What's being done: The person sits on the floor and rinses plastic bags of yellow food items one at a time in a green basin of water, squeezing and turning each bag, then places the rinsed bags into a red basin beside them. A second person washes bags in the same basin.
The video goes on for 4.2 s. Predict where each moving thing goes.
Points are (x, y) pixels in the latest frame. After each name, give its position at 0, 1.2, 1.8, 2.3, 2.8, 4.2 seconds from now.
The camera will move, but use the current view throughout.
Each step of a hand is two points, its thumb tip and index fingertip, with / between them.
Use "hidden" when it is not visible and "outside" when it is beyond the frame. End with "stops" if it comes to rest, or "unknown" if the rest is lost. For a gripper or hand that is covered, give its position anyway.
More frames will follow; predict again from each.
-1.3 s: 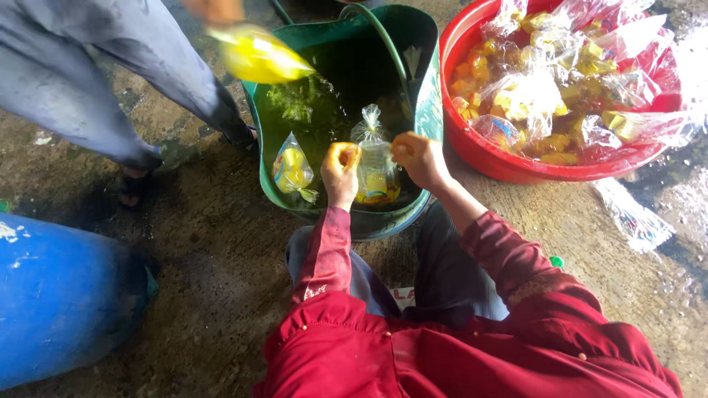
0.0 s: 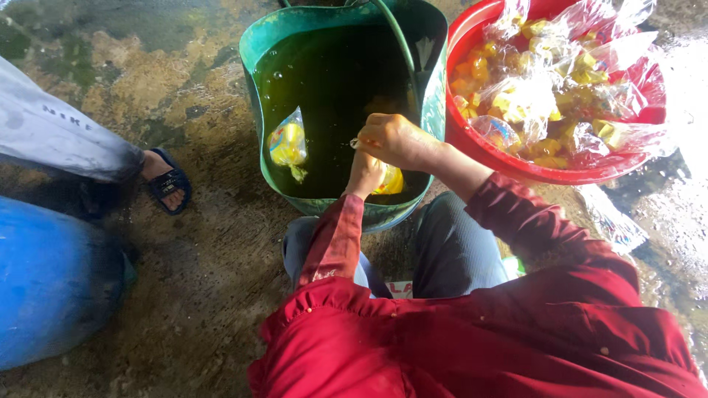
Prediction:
clear plastic bag of yellow food: (384, 177) (471, 116) (398, 180) (379, 172) hidden (365, 171)
left hand: (386, 148)/(388, 142) (475, 131)/(482, 126) (393, 122)/(393, 122) (376, 139)/(368, 129) (380, 154)/(374, 154) (355, 142)/(354, 135)
right hand: (357, 149)/(361, 142) (458, 165)/(446, 160) (423, 144)/(415, 128) (378, 157)/(380, 153) (375, 156)/(374, 155) (358, 160)/(360, 154)

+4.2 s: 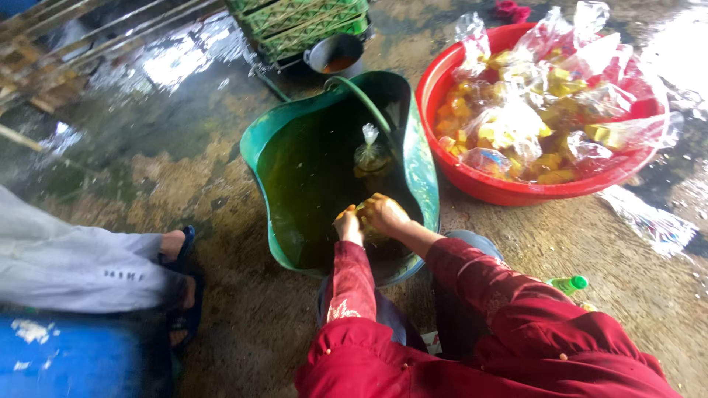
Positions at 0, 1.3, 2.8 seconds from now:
clear plastic bag of yellow food: (371, 224) (395, 226) (395, 226)
open clear plastic bag of yellow food: (507, 124) (507, 124) (528, 139)
left hand: (355, 200)/(354, 193) (370, 212)/(370, 204) (375, 222)/(375, 217)
right hand: (361, 215)/(362, 210) (409, 184)/(408, 194) (577, 77)/(576, 89)

